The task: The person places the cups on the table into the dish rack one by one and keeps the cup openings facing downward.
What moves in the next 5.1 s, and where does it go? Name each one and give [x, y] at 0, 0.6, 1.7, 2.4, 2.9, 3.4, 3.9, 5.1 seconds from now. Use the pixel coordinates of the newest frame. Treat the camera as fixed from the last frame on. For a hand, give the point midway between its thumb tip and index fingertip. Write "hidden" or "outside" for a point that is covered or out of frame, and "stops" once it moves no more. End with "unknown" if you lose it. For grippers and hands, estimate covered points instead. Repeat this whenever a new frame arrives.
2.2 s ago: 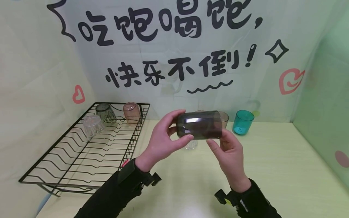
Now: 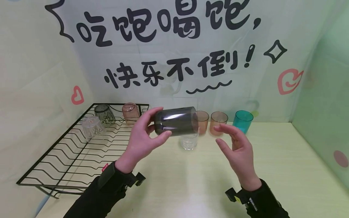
tall dark gray translucent cup: [176, 122] [169, 121] [153, 120] [139, 117] [132, 117] [126, 116] [123, 116] [120, 122]
left hand: [165, 121] [158, 119] [144, 118] [133, 116] [126, 116] [121, 114] [116, 114] [115, 118]
right hand: [215, 131] [216, 132] [213, 139] [217, 142] [220, 144] [223, 147] [228, 149] [235, 151]

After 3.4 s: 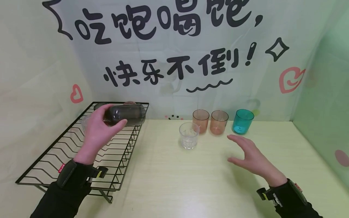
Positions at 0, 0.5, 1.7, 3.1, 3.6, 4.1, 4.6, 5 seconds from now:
tall dark gray translucent cup: [126, 115] [122, 115] [120, 121] [125, 126] stops
left hand: [121, 113] [115, 113] [114, 117] [121, 123] [125, 125] [125, 124] [125, 123] [124, 120]
right hand: [224, 146] [228, 149] [235, 150] [238, 142] [236, 137] [236, 134] [237, 131] [238, 127]

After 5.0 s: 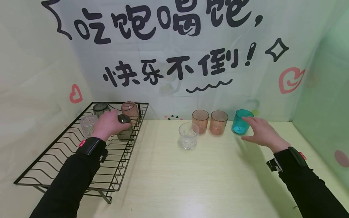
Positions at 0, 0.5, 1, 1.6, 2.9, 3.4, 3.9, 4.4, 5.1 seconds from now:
teal translucent cup: [242, 122] [242, 122] [242, 122] [240, 122] [242, 123] [244, 124] [245, 127] [244, 127] [232, 122]
left hand: [123, 121] [118, 113] [119, 112] [127, 115] [140, 122] [150, 129] [155, 133] [157, 133] [160, 128]
right hand: [237, 127] [238, 124] [237, 122] [235, 121] [237, 127] [238, 129] [242, 133] [243, 130] [235, 129]

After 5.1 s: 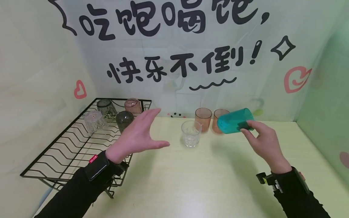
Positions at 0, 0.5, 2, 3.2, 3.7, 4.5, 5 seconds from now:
teal translucent cup: [235, 121] [228, 119] [207, 123] [199, 128] [198, 128] [196, 129] [190, 128]
left hand: [163, 125] [169, 122] [180, 123] [186, 127] [186, 128] [184, 127] [180, 127]
right hand: [238, 128] [233, 127] [215, 130] [208, 133] stops

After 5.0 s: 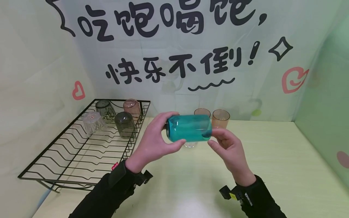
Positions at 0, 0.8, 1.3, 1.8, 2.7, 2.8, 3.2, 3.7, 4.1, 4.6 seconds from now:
teal translucent cup: [189, 128] [183, 126] [175, 126] [167, 124] [150, 125] [147, 125] [138, 124] [126, 122] [119, 123] [112, 125]
left hand: [179, 127] [173, 125] [166, 125] [159, 123] [143, 123] [140, 123] [132, 122] [121, 120] [114, 120] [107, 123]
right hand: [205, 136] [205, 138] [206, 140] [207, 139] [214, 138] [215, 137] [216, 137] [218, 136] [220, 134] [222, 132]

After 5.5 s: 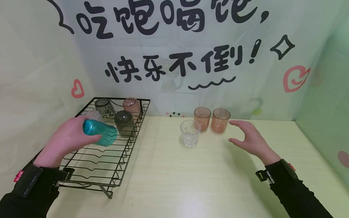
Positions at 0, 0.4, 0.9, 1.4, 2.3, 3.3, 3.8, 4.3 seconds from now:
teal translucent cup: [101, 132] [95, 135] [87, 140] [83, 142] [78, 143] [79, 143] [81, 139] [82, 139]
left hand: [98, 129] [92, 134] [83, 137] [82, 140] [79, 140] [80, 137] [81, 134] [84, 133]
right hand: [226, 130] [227, 130] [227, 130] [227, 129] [224, 128] [220, 123] [220, 123] [218, 119]

